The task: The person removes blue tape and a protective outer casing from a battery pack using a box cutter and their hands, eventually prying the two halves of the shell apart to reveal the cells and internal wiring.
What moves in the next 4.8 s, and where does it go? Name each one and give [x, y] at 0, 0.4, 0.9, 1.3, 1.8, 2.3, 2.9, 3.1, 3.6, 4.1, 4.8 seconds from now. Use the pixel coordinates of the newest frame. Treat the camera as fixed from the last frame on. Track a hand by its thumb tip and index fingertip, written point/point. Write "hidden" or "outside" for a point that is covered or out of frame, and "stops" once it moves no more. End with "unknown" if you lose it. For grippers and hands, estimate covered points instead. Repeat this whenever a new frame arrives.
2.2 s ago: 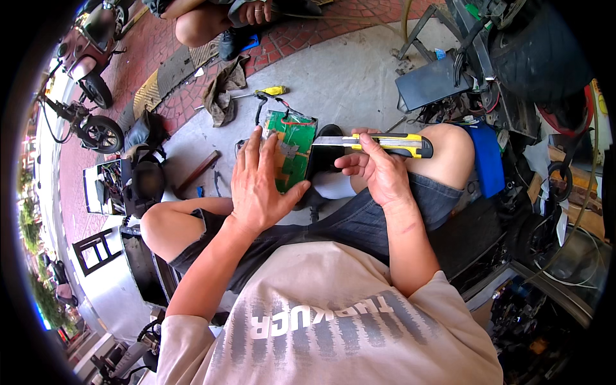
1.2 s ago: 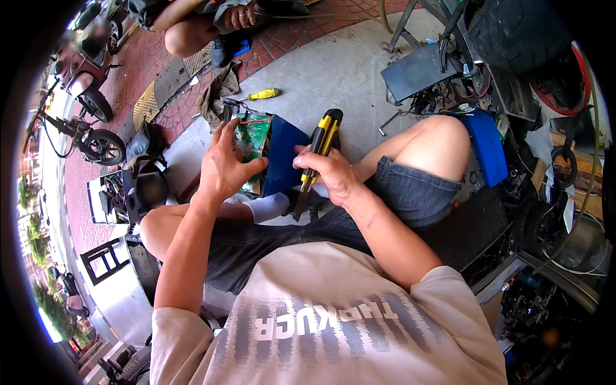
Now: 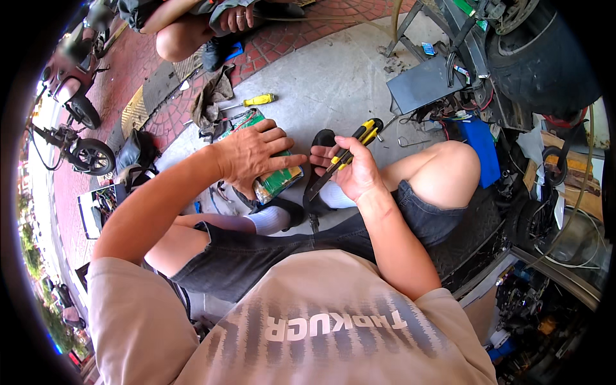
blue-wrapped battery pack: [262, 159] [268, 141] [268, 137] [266, 138] [267, 137] [269, 137] [267, 137] [267, 137] [265, 140] [265, 137] [279, 152]
yellow and black box cutter: [348, 152] [367, 131] [361, 115] [367, 120] [371, 128] [369, 129] [373, 144] [370, 150] [370, 148] stops
left hand: [253, 195]/[307, 157] [304, 167]/[278, 110] [273, 117]/[270, 106] [272, 117]/[270, 107] [272, 118]/[270, 109] [271, 119]/[269, 111] [298, 118]/[268, 115] [291, 120]/[271, 114] [296, 121]/[294, 110] [292, 152]/[295, 143] [284, 151]/[285, 139]
right hand: [340, 136]/[334, 150] [376, 112]/[348, 122] [360, 99]/[345, 103] [362, 106]/[349, 110] [364, 115]/[351, 116] [362, 116]/[347, 116] [375, 130]/[356, 130] [369, 137]/[352, 138] [371, 134]/[353, 137] [372, 134]/[354, 137] [379, 133]/[360, 134]

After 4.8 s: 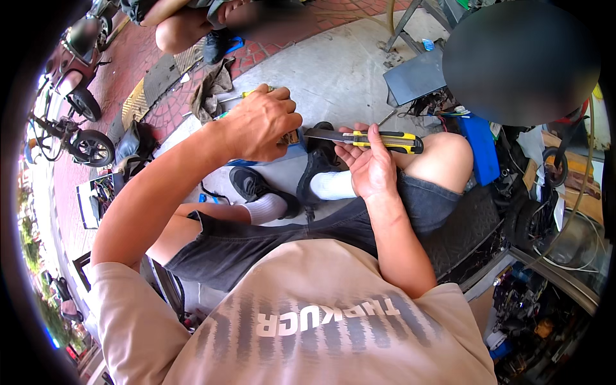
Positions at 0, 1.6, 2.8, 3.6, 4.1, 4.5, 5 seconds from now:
blue-wrapped battery pack: [274, 141] [264, 133] [262, 133] [268, 135] [264, 144] [262, 145] [253, 139]
yellow and black box cutter: [371, 140] [360, 118] hidden [355, 104] [331, 109] [322, 114] [312, 119]
left hand: [279, 141]/[281, 129] [180, 162]/[190, 154] [195, 156]/[198, 154] [180, 167]/[201, 173] [230, 178]/[231, 166] [218, 167]/[223, 160] [203, 149]/[219, 150]
right hand: [375, 125]/[356, 126] [368, 103]/[348, 108] unknown

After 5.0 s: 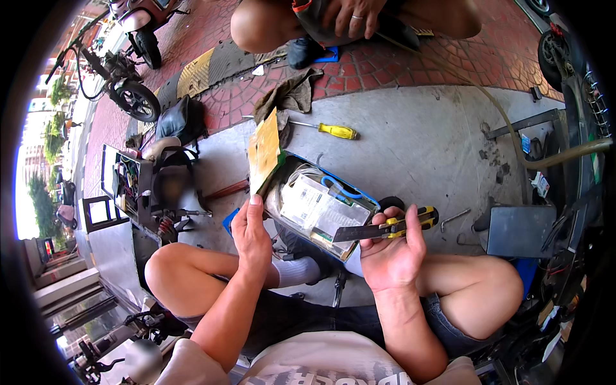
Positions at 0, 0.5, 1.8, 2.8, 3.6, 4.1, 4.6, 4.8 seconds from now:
blue-wrapped battery pack: [316, 206] [291, 181] [269, 172] [317, 200] [304, 207] stops
yellow and black box cutter: [395, 226] [344, 205] [337, 185] [398, 221] [391, 265] [376, 275] [354, 253] [358, 249]
left hand: [253, 196]/[272, 197] [232, 170]/[252, 175] [243, 181]/[247, 159] [279, 207]/[267, 180] [301, 275]/[307, 263] [317, 292]/[318, 290] [316, 282]/[329, 270] [316, 287]/[327, 273]
right hand: [419, 208]/[393, 211] [375, 182]/[343, 186] [363, 156]/[337, 166] [422, 200]/[397, 201] [383, 258]/[367, 254] [337, 285]/[324, 272] [292, 268]/[302, 244] [297, 266]/[302, 248]

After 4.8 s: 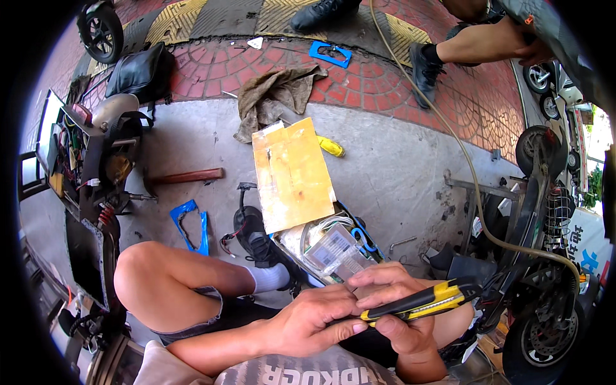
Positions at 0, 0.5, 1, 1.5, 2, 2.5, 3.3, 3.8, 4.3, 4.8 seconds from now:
blue-wrapped battery pack: [324, 244] [332, 252] [330, 258] stops
yellow and black box cutter: [416, 303] [356, 205] [342, 223] [333, 214] [326, 224] [313, 209] [322, 208] [331, 215] [330, 219] [336, 212]
left hand: [360, 328]/[367, 314] [309, 258]/[310, 222] [304, 258]/[300, 243] [303, 259]/[304, 244] [301, 261]/[302, 245] [298, 264]/[316, 236] [295, 270]/[313, 245] [294, 273]/[312, 243] [293, 275]/[291, 267] [289, 277]/[285, 276]
right hand: [377, 324]/[366, 304] [356, 219]/[368, 206] [348, 220]/[362, 208] [340, 214]/[357, 193] [338, 209]/[347, 193] [330, 213]/[344, 195] [330, 221]/[342, 199] [334, 226]/[343, 201] [335, 228]/[346, 201] [337, 228]/[348, 201]

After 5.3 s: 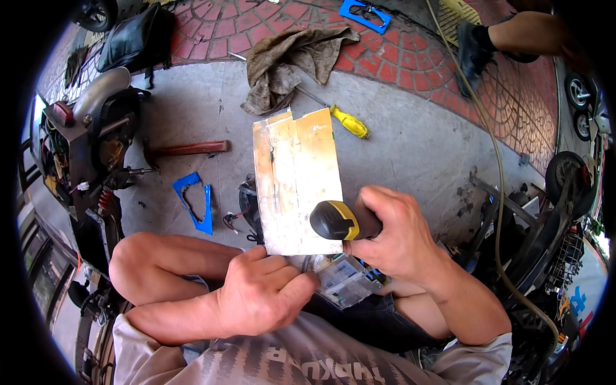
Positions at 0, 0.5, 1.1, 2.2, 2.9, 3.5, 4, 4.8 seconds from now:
blue-wrapped battery pack: [333, 270] [338, 273] [337, 272] [337, 272] [337, 272] [333, 252] [335, 242] [332, 234]
yellow and black box cutter: [347, 220] [389, 195] [269, 315] [109, 184] [172, 238] hidden hidden hidden
left hand: [294, 289]/[288, 293] [312, 270]/[300, 264] outside [42, 270]/[36, 204] [163, 241]/[164, 239] [101, 326]/[112, 317] [295, 219]/[270, 192] [282, 229]/[274, 207]
right hand: [348, 241]/[368, 218] [361, 221]/[395, 218] outside outside/[308, 353] [407, 287]/[423, 246] [349, 280]/[386, 261] [348, 273]/[388, 251] [386, 240]/[388, 235]

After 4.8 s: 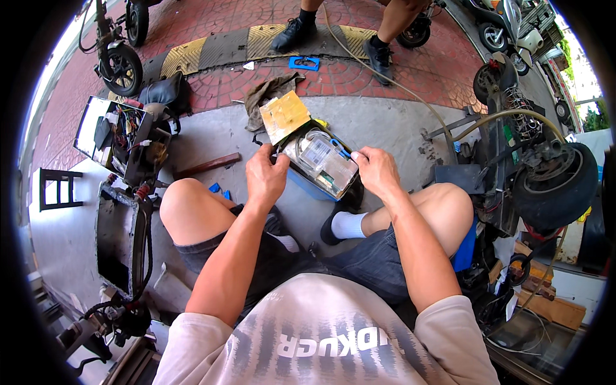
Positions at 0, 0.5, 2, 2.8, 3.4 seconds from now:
blue-wrapped battery pack: [316, 161] [300, 178] [280, 197] [306, 177] [351, 143]
left hand: [281, 154]/[275, 151] [263, 175]/[262, 171] [295, 160]/[273, 165] [140, 119]/[145, 142] [226, 287]/[234, 295]
right hand: [353, 154]/[358, 159] [338, 171]/[346, 174] [322, 177]/[300, 180] [331, 166]/[309, 173] [347, 168]/[334, 175]

